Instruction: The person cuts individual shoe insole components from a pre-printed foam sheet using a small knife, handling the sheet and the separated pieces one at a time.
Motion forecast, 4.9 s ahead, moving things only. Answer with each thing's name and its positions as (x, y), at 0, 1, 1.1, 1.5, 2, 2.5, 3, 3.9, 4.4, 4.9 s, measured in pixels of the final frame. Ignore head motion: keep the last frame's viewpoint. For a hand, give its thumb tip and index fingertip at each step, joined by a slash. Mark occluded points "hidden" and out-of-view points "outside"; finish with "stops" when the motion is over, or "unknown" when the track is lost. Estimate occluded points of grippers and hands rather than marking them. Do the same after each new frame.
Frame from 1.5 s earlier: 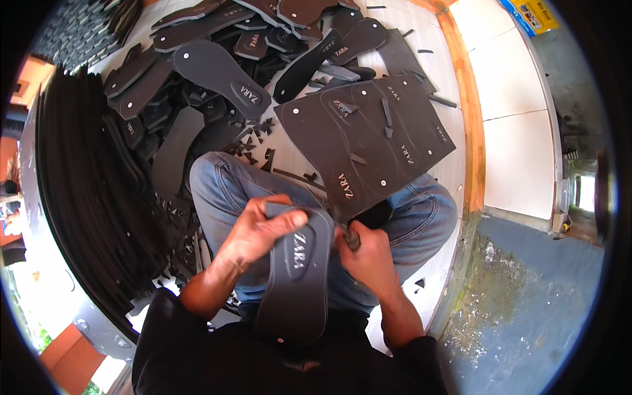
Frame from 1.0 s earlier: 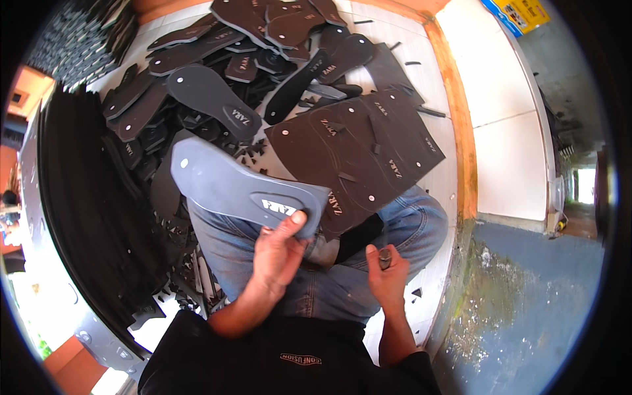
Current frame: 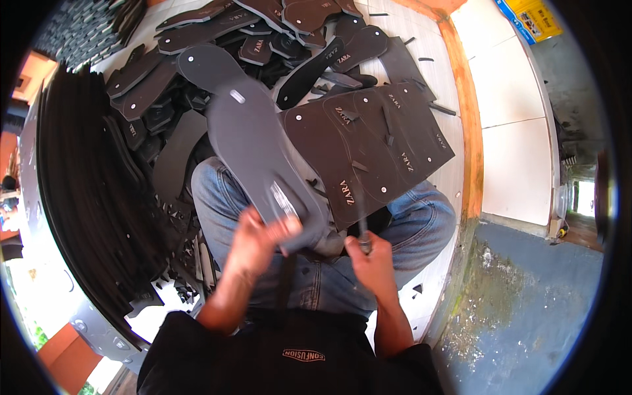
small knife: (362, 225) (369, 257) (362, 268) (355, 281) (351, 278) (347, 269) hidden hidden hidden (277, 155)
dark foam sheet printed with insoles: (369, 146) (341, 160) (343, 168) (338, 185) (335, 190) (333, 191) (333, 189) (327, 184) (329, 178) (360, 148)
dark foam ZARA insole: (261, 163) (180, 50) stops
dark foam ZARA insole: hidden hidden hidden hidden hidden hidden hidden hidden (282, 217) (244, 233)
left hand: (289, 212)/(289, 201) (310, 218)/(316, 236) (307, 225)/(314, 245) (307, 236)/(313, 259) (313, 248)/(316, 263) (316, 248)/(317, 267) (322, 246)/(322, 265) (316, 244)/(316, 266) (311, 247)/(314, 270) (265, 288)/(273, 290)
right hand: (350, 239)/(357, 247) (357, 277)/(359, 279) (354, 287)/(354, 285) (354, 301)/(351, 295) (349, 289)/(348, 290) (345, 273)/(347, 273) (318, 259)/(323, 244) (319, 220)/(322, 208) (309, 189)/(314, 183) (258, 184)/(258, 195)

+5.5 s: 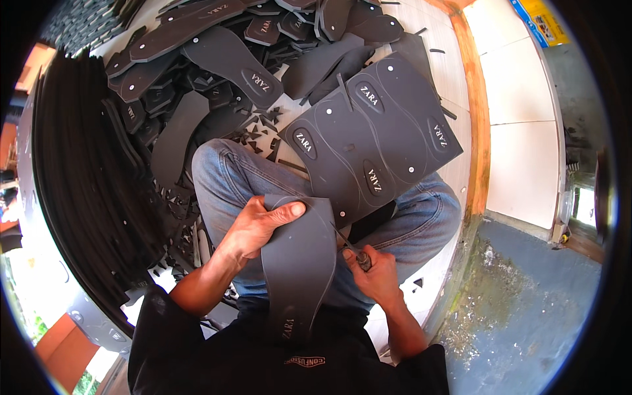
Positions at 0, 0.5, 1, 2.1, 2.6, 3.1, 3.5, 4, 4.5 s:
small knife: (354, 250) (366, 161) (405, 203) (357, 243) (364, 258) (353, 244) (401, 175) (383, 249) (369, 252)
dark foam ZARA insole: (298, 267) (310, 267) (317, 170) (291, 228) (298, 261) (308, 265) (293, 237) (323, 192) (303, 200)
left hand: (303, 202)/(306, 210) (318, 209)/(320, 211) (340, 207)/(345, 208) (255, 167)/(267, 173) (300, 187)/(297, 192) (324, 213)/(323, 214) (262, 171)/(270, 173) (345, 222)/(346, 217) (333, 236)/(335, 229)
right hand: (348, 254)/(365, 265) (340, 195)/(345, 205) (364, 217)/(366, 230) (332, 276)/(338, 279) (337, 283)/(342, 288) (346, 249)/(359, 260) (380, 197)/(384, 210) (376, 254)/(383, 269) (365, 258)/(372, 266)

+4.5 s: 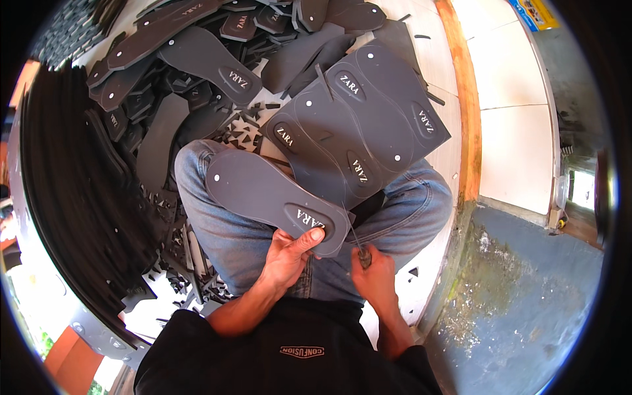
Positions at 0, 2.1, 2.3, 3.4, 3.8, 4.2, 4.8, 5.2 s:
small knife: (358, 245) (353, 272) (347, 269) hidden hidden hidden hidden hidden
dark foam sheet printed with insoles: (355, 123) (325, 176) (324, 175) (311, 172) (306, 172) (302, 171) (294, 169) (303, 167)
dark foam ZARA insole: (276, 199) (177, 9) stops
left hand: (318, 231)/(321, 224) (299, 234)/(301, 232) (299, 238)/(300, 238) (296, 245)/(299, 245) (294, 247)/(297, 243) (294, 249)/(299, 243) (296, 247)/(301, 246) (296, 247)/(301, 248)
right hand: (355, 251)/(362, 259) (341, 283)/(351, 292) (339, 278)/(347, 287) (319, 249)/(321, 240) (316, 240)/(316, 219) (325, 225)/(323, 202) (319, 208)/(317, 193) (300, 195)/(299, 182)

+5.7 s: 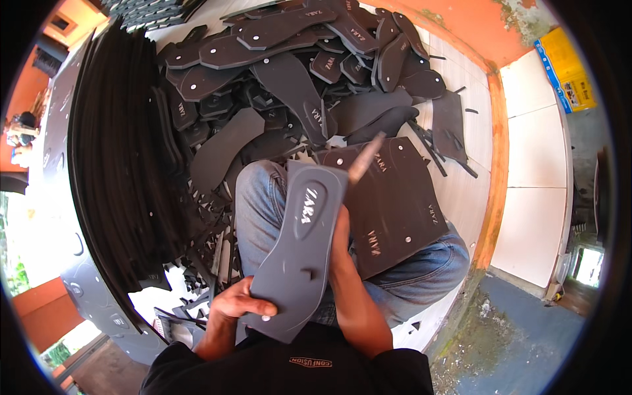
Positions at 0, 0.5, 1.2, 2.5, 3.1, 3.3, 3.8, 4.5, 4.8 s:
small knife: (361, 164) (428, 271) (367, 276) (388, 283) (397, 262) (376, 274) (380, 276) (480, 223) (418, 264)
dark foam ZARA insole: (300, 249) (340, 224) (321, 292) (352, 225) (327, 254) (326, 281) (346, 293) (370, 191) (357, 218)
left hand: (279, 308)/(289, 293) (254, 206)/(287, 191) (339, 237)/(338, 240) (375, 260)/(372, 249) (297, 207)/(309, 207) (318, 215)/(318, 220) (357, 246)/(355, 247) (371, 240)/(373, 239) (375, 234)/(380, 246)
right hand: (344, 196)/(324, 189) (396, 269)/(397, 280) (362, 282)/(371, 290) (385, 287)/(389, 298) (365, 285)/(369, 290) (361, 284)/(367, 294) (374, 274)/(383, 286) (443, 226)/(437, 241) (394, 269)/(393, 282)

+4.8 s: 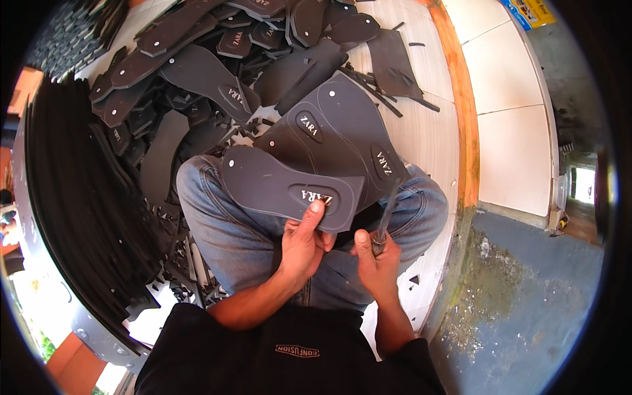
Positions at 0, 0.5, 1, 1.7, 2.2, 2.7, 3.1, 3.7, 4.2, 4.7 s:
small knife: (384, 222) (356, 252) (384, 210) (392, 187) (354, 265) (347, 272) (339, 257) hidden hidden (290, 123)
dark foam sheet printed with insoles: (334, 140) (334, 140) (334, 140) (315, 158) (318, 179) (313, 179) (305, 179) (299, 179) (290, 180) (308, 152)
dark foam ZARA insole: (290, 190) (281, 208) (264, 63) outside stops
dark foam ZARA insole: hidden hidden hidden hidden hidden hidden hidden hidden (268, 209) (253, 226)
left hand: (318, 202)/(330, 212) (310, 230)/(316, 235) (270, 107)/(282, 116) (296, 203)/(297, 201) (294, 223)/(302, 227) (296, 228)/(303, 237) (299, 231)/(302, 242) (301, 227)/(306, 238) (283, 239)/(293, 247) (250, 293)/(256, 288)
right hand: (355, 234)/(361, 248) (350, 254)/(360, 264) (363, 225)/(366, 238) (357, 207)/(356, 201) (348, 282)/(350, 277) (345, 280)/(342, 278) (335, 261)/(337, 262) (308, 226)/(313, 210) (303, 183)/(306, 170) (266, 162)/(257, 157)

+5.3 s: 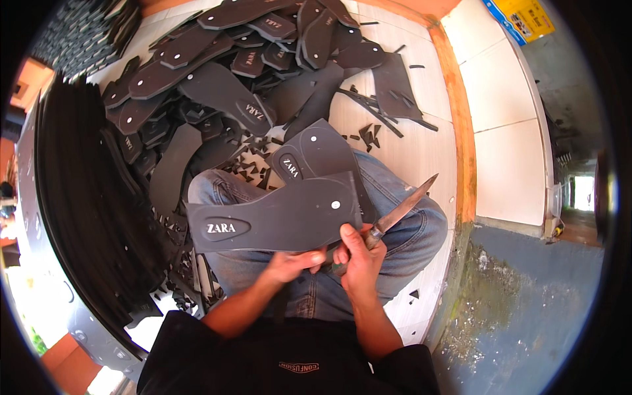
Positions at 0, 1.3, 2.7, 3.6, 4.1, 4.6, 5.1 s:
small knife: (395, 214) (362, 220) (340, 262) (378, 249) (355, 252) (346, 270) (345, 266)
dark foam ZARA insole: (276, 217) (295, 207) (283, 287) (287, 190) (288, 212) (280, 247) (288, 281)
left hand: (315, 247)/(319, 240) (321, 223)/(325, 229) (297, 225)/(299, 227) (326, 224)/(325, 211) (323, 246)/(324, 234) (243, 191)/(250, 192) (288, 228)/(288, 231)
right hand: (351, 225)/(353, 230) (354, 219)/(359, 226) (335, 264)/(349, 276) (368, 252)/(375, 267) (352, 253)/(360, 260) (325, 294)/(329, 295) (340, 273)/(354, 279)

